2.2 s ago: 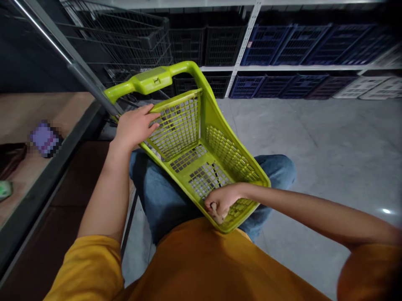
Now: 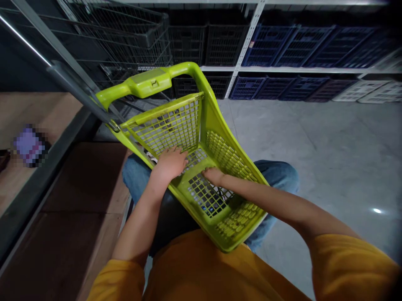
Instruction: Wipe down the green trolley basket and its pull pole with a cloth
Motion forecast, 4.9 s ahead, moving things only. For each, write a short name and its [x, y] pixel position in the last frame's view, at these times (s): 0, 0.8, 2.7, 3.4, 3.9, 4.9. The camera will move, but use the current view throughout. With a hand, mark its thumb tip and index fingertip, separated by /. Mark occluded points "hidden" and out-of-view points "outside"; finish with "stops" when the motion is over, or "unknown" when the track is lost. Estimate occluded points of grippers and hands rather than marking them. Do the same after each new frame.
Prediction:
small beige cloth: [206, 174] [212, 186] [222, 198] [201, 204] [199, 196] [191, 188]
right hand: [211, 179]/[206, 177] [218, 192]/[212, 192] [218, 198]/[212, 196] [206, 208]/[202, 211] [204, 199]/[199, 200] [192, 198]/[189, 196]

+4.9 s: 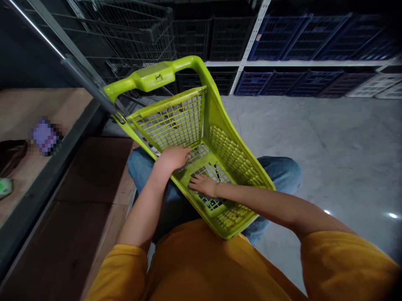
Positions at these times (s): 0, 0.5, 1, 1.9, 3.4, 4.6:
green shopping trolley with pole: [196, 152] [197, 152] [200, 156] stops
small beige cloth: [193, 181] [193, 168] [182, 176] [192, 163] [198, 151] [195, 157]
left hand: [190, 156]/[190, 151] [188, 156]/[187, 152] [189, 142]/[190, 140] [185, 119]/[193, 111] [185, 124]/[189, 117] [188, 132]/[194, 125]
right hand: [194, 190]/[191, 189] [192, 171]/[189, 168] [185, 178]/[183, 179] [195, 166]/[191, 165] [200, 152]/[196, 152] [194, 160]/[191, 160]

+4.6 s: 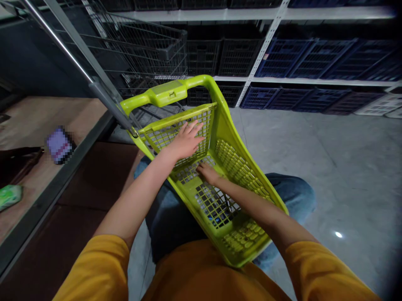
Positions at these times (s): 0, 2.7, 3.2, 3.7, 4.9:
green shopping trolley with pole: [206, 173] [199, 166] [200, 167] [208, 174] [209, 142]
small beige cloth: [200, 170] [215, 170] [222, 189] [236, 223] [227, 168]
left hand: [197, 146]/[203, 140] [196, 150]/[199, 145] [195, 149]/[198, 145] [192, 173]/[183, 173] [193, 156]/[188, 160]
right hand: [199, 173]/[197, 173] [222, 179]/[217, 180] unknown

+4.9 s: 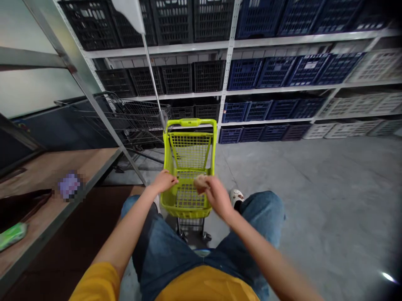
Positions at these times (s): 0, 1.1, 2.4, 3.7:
green shopping trolley with pole: [190, 169] [194, 158] [203, 160] [204, 160]
small beige cloth: [200, 182] [189, 176] [195, 179] [210, 171]
left hand: [179, 181]/[175, 186] [181, 190]/[179, 192] [180, 192]/[178, 195] [178, 194]/[177, 197]
right hand: [207, 189]/[200, 184] [193, 180]/[187, 176] [194, 182]/[194, 177] [214, 175]/[212, 171]

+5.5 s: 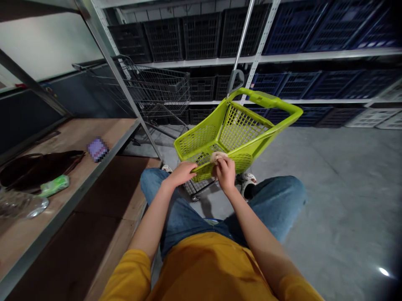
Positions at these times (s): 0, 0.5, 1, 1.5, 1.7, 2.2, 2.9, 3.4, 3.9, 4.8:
small beige cloth: hidden [203, 171] [203, 175] [198, 173] [199, 179] [198, 179] [200, 172] [200, 172] [208, 177] [211, 168]
left hand: [195, 174]/[196, 172] [195, 173]/[195, 173] [197, 171]/[196, 173] [197, 165]/[195, 171] [196, 165]/[196, 169] [195, 166]/[196, 167] [197, 165]/[199, 167] stops

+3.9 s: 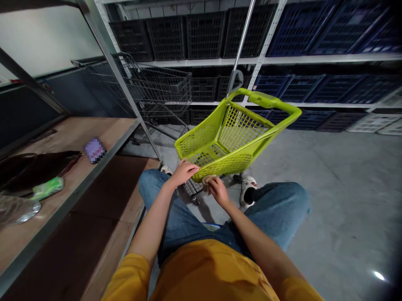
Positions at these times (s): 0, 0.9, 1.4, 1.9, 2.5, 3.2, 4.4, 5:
small beige cloth: [208, 181] [212, 172] [206, 182] [205, 173] [196, 188] [204, 177] hidden [217, 168]
left hand: [198, 169]/[199, 170] [199, 169]/[200, 171] [198, 169]/[199, 171] [197, 168]/[199, 170] [198, 169]/[199, 171] [197, 168]/[199, 170] [196, 175]/[197, 174] [205, 168]/[208, 162]
right hand: [210, 183]/[206, 182] [218, 170]/[216, 167] [205, 187]/[204, 186] [214, 167]/[215, 166] [200, 183]/[202, 185] [201, 185]/[200, 183] unknown

